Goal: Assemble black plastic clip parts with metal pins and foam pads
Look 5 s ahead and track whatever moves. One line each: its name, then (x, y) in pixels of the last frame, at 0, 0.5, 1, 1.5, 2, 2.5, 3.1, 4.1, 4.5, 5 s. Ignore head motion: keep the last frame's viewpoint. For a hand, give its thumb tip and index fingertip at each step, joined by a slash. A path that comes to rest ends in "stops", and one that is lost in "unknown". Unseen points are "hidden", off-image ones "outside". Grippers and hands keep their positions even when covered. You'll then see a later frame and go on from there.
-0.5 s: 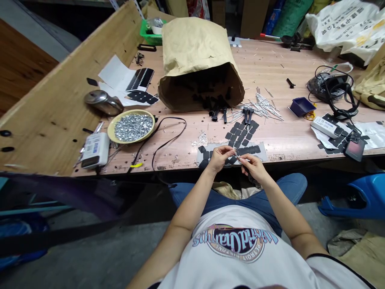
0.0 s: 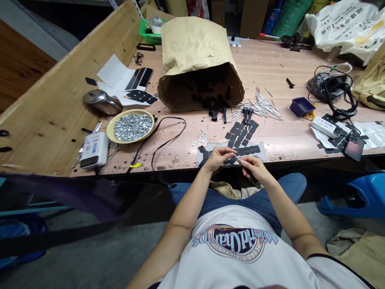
black plastic clip with metal pin: (244, 165) (244, 166) (244, 166) (244, 166) (244, 167) (253, 164) (249, 166) hidden hidden hidden
black plastic clip with metal pin: (245, 114) (245, 114) (245, 114) (245, 114) (245, 114) (245, 114) (245, 114) (245, 114) (246, 113) (239, 132)
left hand: (235, 155)/(235, 153) (236, 160)/(235, 158) (236, 161)/(235, 159) (237, 162)/(236, 160) (238, 161)/(236, 161) (237, 154)/(236, 148) (230, 148)/(229, 146) (205, 139)/(208, 140) (206, 135)/(207, 135) (210, 131)/(208, 131)
right hand: (240, 161)/(238, 164) (241, 163)/(239, 168) (240, 164)/(240, 168) (239, 163)/(241, 169) (239, 165)/(237, 165) (252, 161)/(248, 158) (248, 160)/(244, 157) (249, 123)/(246, 127) (248, 126)/(249, 129) (235, 134)/(232, 134)

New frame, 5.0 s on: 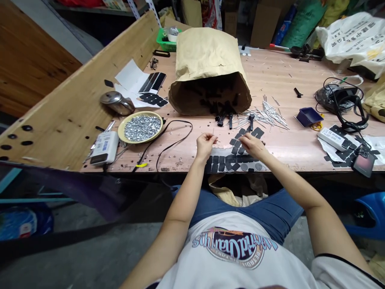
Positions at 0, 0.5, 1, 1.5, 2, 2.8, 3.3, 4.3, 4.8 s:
black plastic clip with metal pin: (244, 141) (237, 152) (242, 162) (261, 167) (265, 167) (243, 159) (243, 161) (255, 165) (246, 172)
left hand: (215, 136)/(213, 136) (226, 145)/(219, 135) (232, 152)/(228, 140) (230, 150)/(227, 140) (202, 137)/(204, 136) (230, 145)/(227, 148) (233, 151)/(229, 152) (232, 148)/(229, 147) (227, 144)/(227, 147)
right hand: (240, 141)/(236, 141) (232, 150)/(233, 153) (239, 164)/(233, 158) (256, 168)/(252, 162) (261, 165)/(257, 161) (238, 160)/(232, 154) (239, 162)/(233, 158) (251, 162)/(246, 157) (248, 170)/(244, 167)

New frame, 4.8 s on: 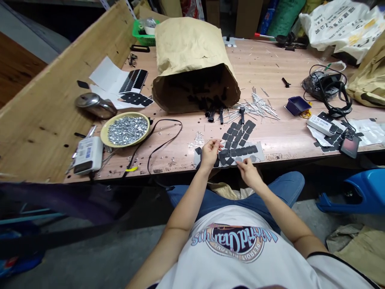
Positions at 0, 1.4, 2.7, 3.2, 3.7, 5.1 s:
black plastic clip with metal pin: (242, 113) (242, 113) (242, 113) (242, 113) (242, 113) (239, 146)
yellow tape strip: (306, 115) (306, 115) hidden (290, 124) (263, 134) (288, 125)
left hand: (220, 139)/(221, 142) (234, 154)/(232, 157) (241, 176)/(243, 174) (242, 173)/(244, 173) (246, 143)/(248, 144) (225, 145)/(223, 145)
right hand: (244, 163)/(239, 160) (238, 166)/(232, 160) unknown

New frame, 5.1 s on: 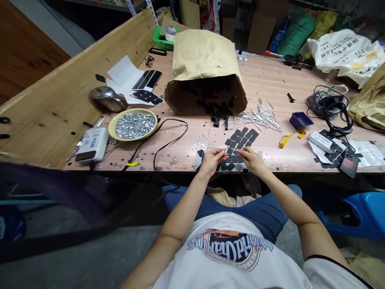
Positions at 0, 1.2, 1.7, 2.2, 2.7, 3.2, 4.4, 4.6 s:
black plastic clip with metal pin: (240, 153) (238, 163) (238, 166) (240, 170) (253, 169) (258, 167) hidden hidden
left hand: (227, 151)/(225, 150) (232, 156)/(231, 157) (234, 159)/(233, 161) (233, 159)/(232, 160) (226, 155)/(226, 153) (224, 153)/(226, 153) (223, 117)/(218, 110) (220, 123)/(217, 117)
right hand: (240, 154)/(234, 150) (234, 161)/(232, 162) (232, 162)/(234, 167) (240, 172)/(235, 166) (247, 169)/(244, 166) (249, 168)/(246, 164) (230, 191)/(225, 185) (229, 191)/(224, 186)

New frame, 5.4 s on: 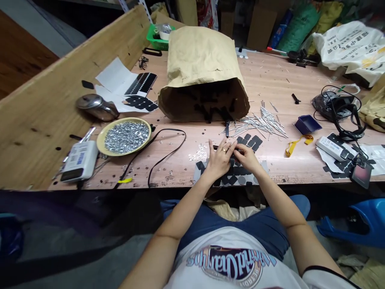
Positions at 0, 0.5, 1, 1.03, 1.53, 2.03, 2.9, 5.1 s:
bunch of black plastic clips: (225, 150) (200, 148) (201, 145) (201, 146) (199, 148) (193, 149) (220, 163) (235, 171)
thin metal pin: hidden hidden hidden hidden hidden hidden (259, 124) (251, 162)
left hand: (229, 156)/(231, 140) (211, 140)/(209, 140) (213, 141)/(214, 143) (212, 141)/(213, 143) (215, 146)/(210, 145) (212, 150)/(208, 150) (234, 163)/(228, 155) (242, 168)/(236, 161)
right hand: (232, 149)/(228, 147) (227, 125)/(229, 126) (232, 120)/(231, 118) (230, 121)/(231, 119) (214, 156)/(212, 153) (223, 120)/(220, 116) (256, 129)/(254, 127) (252, 168)/(258, 156)

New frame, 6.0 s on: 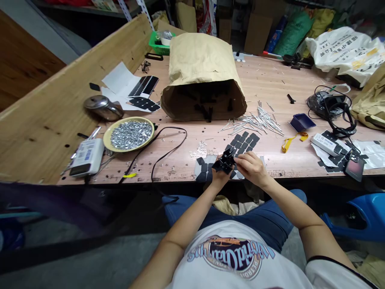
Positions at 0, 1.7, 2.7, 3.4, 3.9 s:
bunch of black plastic clips: (225, 160) hidden (230, 155) (229, 148) (228, 149)
right hand: (235, 165)/(230, 164) (250, 138)/(248, 132) (241, 164)/(235, 161) (283, 137)/(282, 136) (281, 132)/(278, 132)

